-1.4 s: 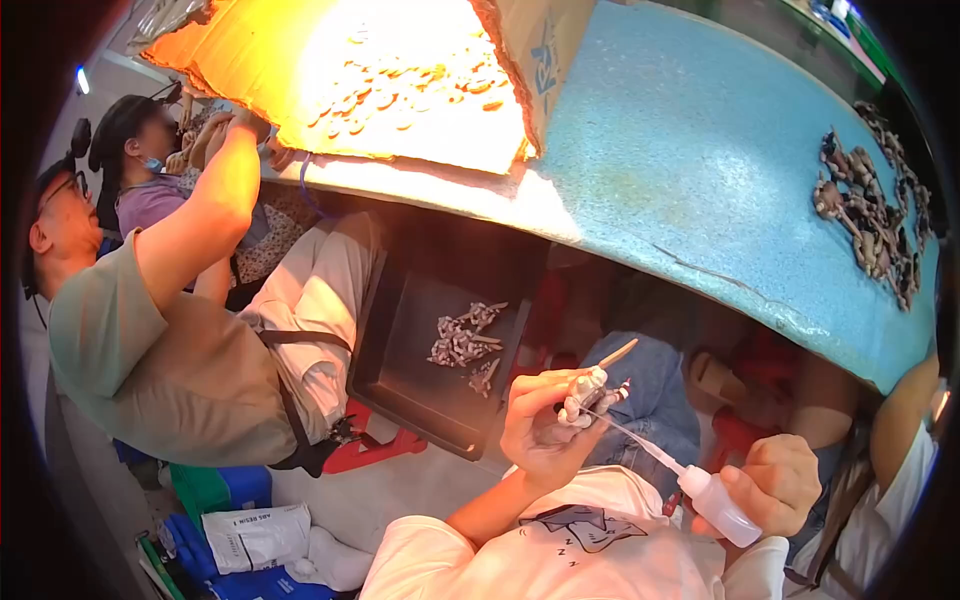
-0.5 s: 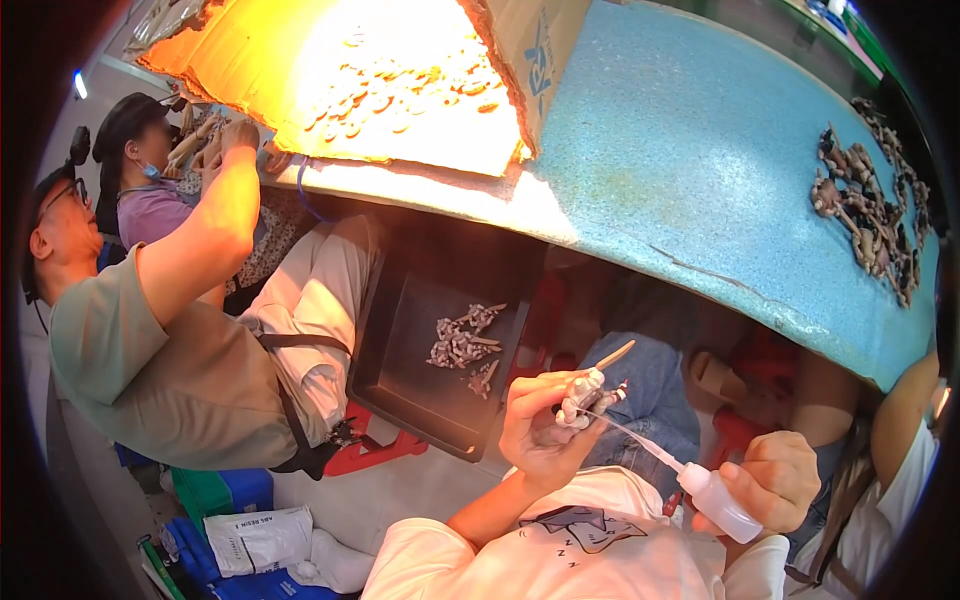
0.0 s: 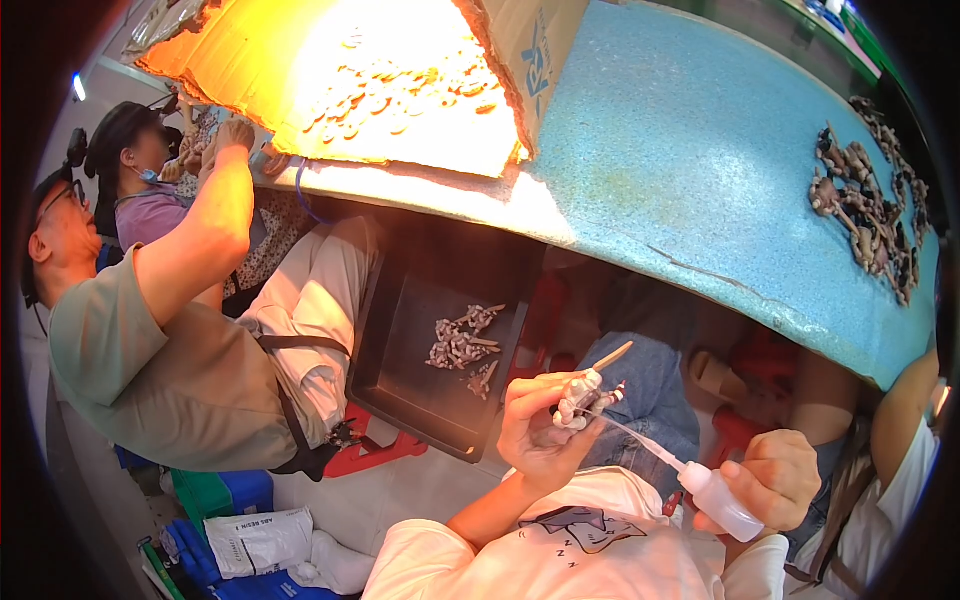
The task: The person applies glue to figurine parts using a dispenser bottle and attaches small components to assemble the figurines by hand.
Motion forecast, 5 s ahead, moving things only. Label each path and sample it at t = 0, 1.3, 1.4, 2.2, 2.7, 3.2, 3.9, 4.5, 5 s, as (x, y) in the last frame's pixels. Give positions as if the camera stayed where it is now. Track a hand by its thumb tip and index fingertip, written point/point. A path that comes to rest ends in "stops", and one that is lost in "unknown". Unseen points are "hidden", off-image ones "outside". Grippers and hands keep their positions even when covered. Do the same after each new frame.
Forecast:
toy figurine with sword: (582, 400) (583, 400) (583, 403) (570, 370) (548, 373) (492, 369) (449, 377) (456, 378) (457, 379)
white glue bottle with nozzle: (718, 499) (729, 495) (727, 499) (815, 307) (709, 116) (697, 112) stops
left hand: (600, 419)/(558, 390) (606, 424)/(556, 389) (605, 425)/(555, 390) (578, 404)/(555, 354) (562, 400)/(537, 359) (507, 391)/(479, 353) (461, 396)/(435, 363) stops
right hand: (673, 520)/(723, 477) (690, 501)/(731, 474) (691, 505)/(730, 480) (823, 320)/(812, 276) (704, 132)/(705, 109) (520, 174)/(482, 166) (477, 47)/(472, 43) (474, 46)/(468, 41) (407, 39)/(391, 34)

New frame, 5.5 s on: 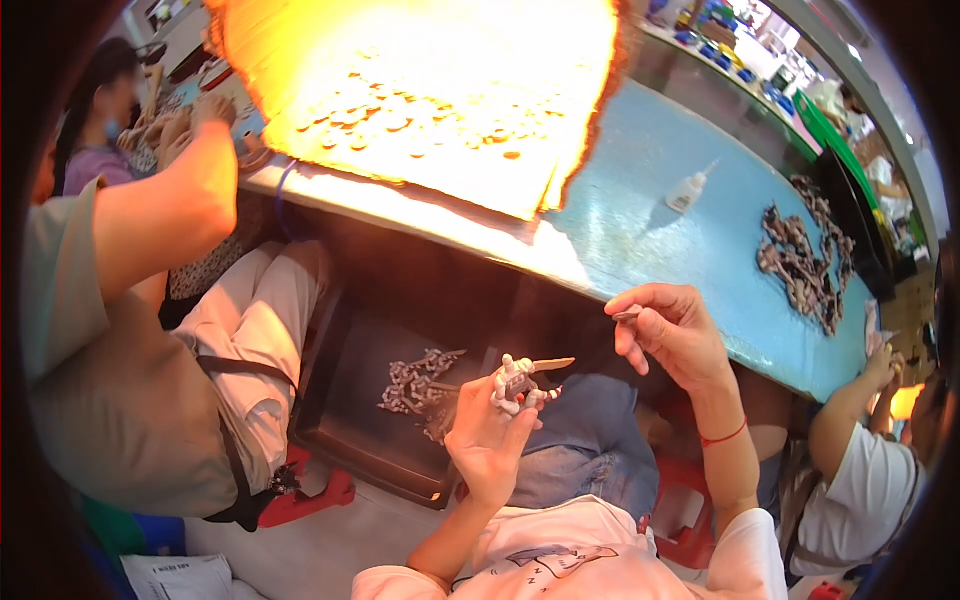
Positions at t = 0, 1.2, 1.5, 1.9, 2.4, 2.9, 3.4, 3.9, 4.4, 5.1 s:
toy figurine with sword: (521, 387) (632, 381) (634, 383) (642, 382) (642, 384) (640, 376) (643, 369) (645, 370) (664, 384) (672, 398)
small gray ring component: (627, 313) (678, 386) (668, 387) (668, 386) (668, 389) (660, 383) (659, 386) (660, 389) (674, 406) (679, 421)
left hand: (532, 410)/(510, 371) (615, 388)/(628, 366) (615, 390)/(630, 369) (608, 391)/(631, 371) (613, 392)/(637, 371) (620, 399)/(631, 358) (641, 400)/(622, 335) (646, 398)/(632, 330) (656, 415)/(656, 344) (651, 424)/(674, 352)
right hand: (634, 324)/(611, 316) (686, 386)/(677, 362) (677, 384)/(669, 367) (673, 384)/(667, 368) (671, 386)/(672, 372) (665, 383)/(668, 367) (663, 392)/(673, 373) (662, 398)/(676, 379) (684, 408)/(696, 358) (683, 422)/(680, 353)

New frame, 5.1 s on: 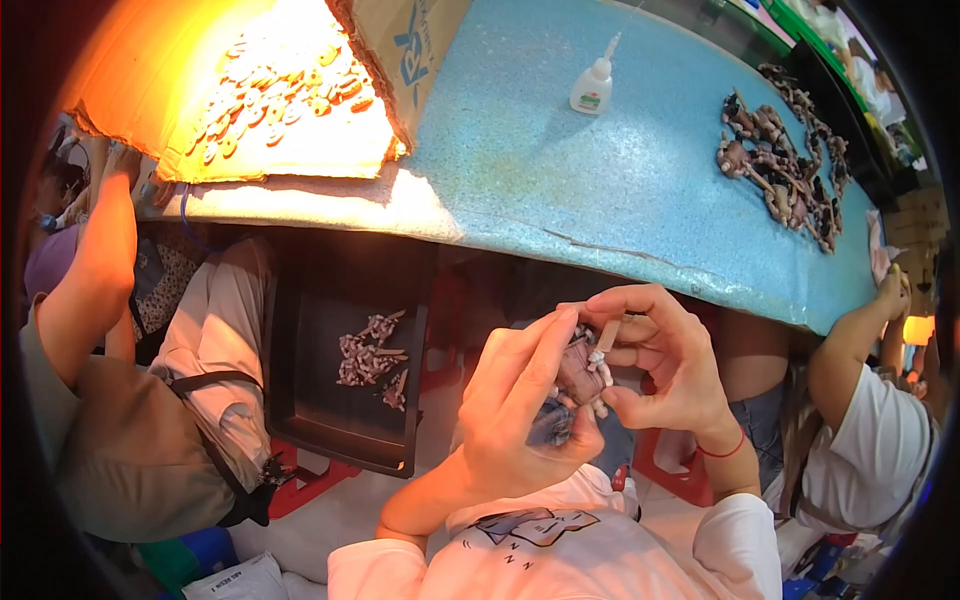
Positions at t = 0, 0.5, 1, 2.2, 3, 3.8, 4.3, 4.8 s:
toy figurine with sword: (581, 369) (592, 375) (622, 381) (625, 378) (624, 380) (609, 377) (592, 362) (584, 365)
small gray ring component: (593, 399) hidden hidden (633, 410) (631, 412) hidden hidden hidden
left hand: (562, 400)/(566, 311) (582, 407)/(591, 320) (602, 423)/(627, 327) (596, 414)/(608, 317) (623, 422)/(605, 324) (597, 414)/(608, 336) (589, 403)/(589, 323) (586, 405)/(579, 324)
right hand: (605, 396)/(590, 306) (616, 400)/(603, 303) (639, 409)/(635, 290) (650, 425)/(672, 274) unknown

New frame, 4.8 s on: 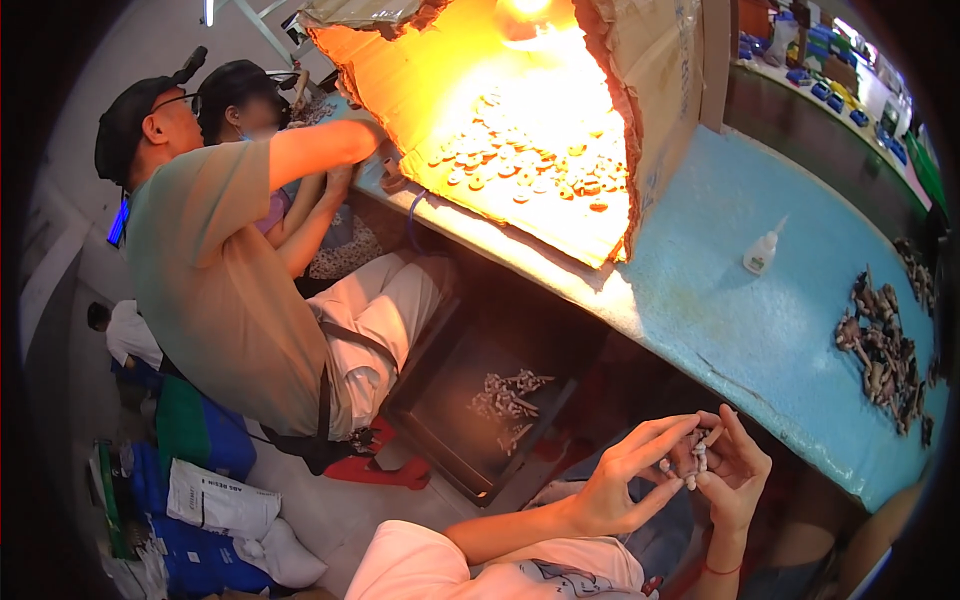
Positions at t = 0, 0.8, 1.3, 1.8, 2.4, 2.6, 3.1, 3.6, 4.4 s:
toy figurine with sword: (687, 453) (698, 464) (699, 458) (703, 466) (697, 471) (702, 473) (699, 478) stops
small gray ring component: hidden (700, 484) (700, 473) (684, 457) (680, 453) (686, 457) (684, 464) (687, 459) (679, 467)
left hand: (675, 482)/(698, 417) (676, 488)/(701, 421) (685, 485)/(708, 415) (668, 443)/(710, 446) (644, 428)/(704, 447) (640, 421)/(715, 459) (654, 436)/(712, 470) (663, 436)/(708, 460) (650, 447)/(704, 472)
right hand: (696, 481)/(724, 408) (703, 486)/(732, 409) (706, 476)/(727, 406) (708, 489)/(761, 399) (698, 490)/(762, 416) (697, 490)/(765, 417) (697, 499)/(756, 423) (709, 485)/(759, 408) (701, 497)/(754, 412)

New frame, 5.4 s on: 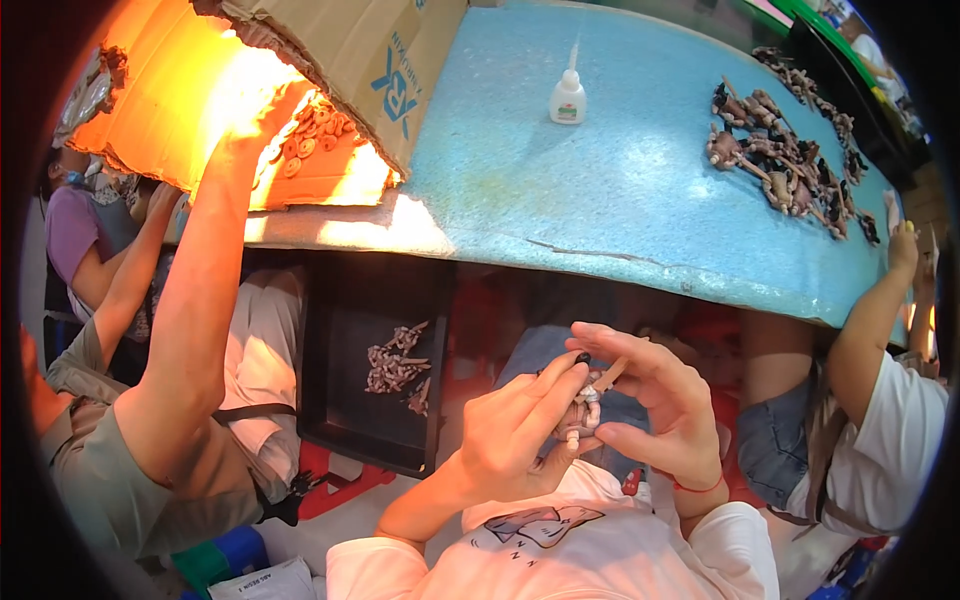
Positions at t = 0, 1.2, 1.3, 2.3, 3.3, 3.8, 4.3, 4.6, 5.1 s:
toy figurine with sword: (579, 409) (589, 391) (590, 391) (587, 393) (593, 387) (596, 385) (593, 382) stops
left hand: (584, 425)/(580, 367) (590, 408)/(592, 359) (590, 408)/(592, 360) (590, 411)/(589, 360) (590, 411)/(584, 353) (604, 412)/(584, 352) (601, 411)/(581, 354) stops
right hand: (600, 435)/(606, 325) (596, 413)/(584, 335) (596, 413)/(586, 335) (596, 412)/(595, 328) (608, 406)/(610, 323) (613, 398)/(625, 312) (614, 401)/(620, 318) (614, 406)/(616, 324) (610, 405)/(610, 328)

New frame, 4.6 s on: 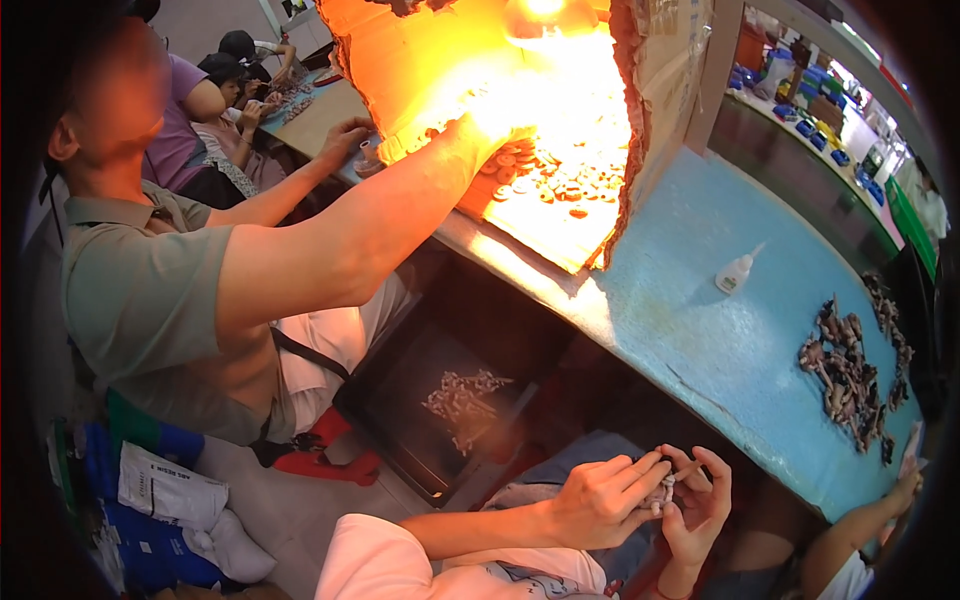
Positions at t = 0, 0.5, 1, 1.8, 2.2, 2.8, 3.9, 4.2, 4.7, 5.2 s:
toy figurine with sword: (660, 486) (657, 486) (651, 479) (620, 461) (633, 459) (646, 474) (651, 476) (646, 481) (639, 483) (619, 479)
left hand: (650, 511)/(666, 461) (647, 510)/(663, 460) (645, 505)/(651, 455) (610, 475)/(624, 434) (630, 484)/(641, 436) (601, 420)/(656, 463) (618, 432)/(654, 472) (608, 439)/(662, 474) (620, 490)/(651, 460) (609, 506)/(634, 456)
right hand: (665, 511)/(696, 451) (663, 508)/(692, 452) (656, 499)/(689, 443) (633, 477)/(653, 415) (644, 477)/(672, 408) (646, 505)/(681, 447) (652, 494)/(705, 435) (647, 502)/(707, 437) (639, 515)/(707, 439) (633, 492)/(683, 424)

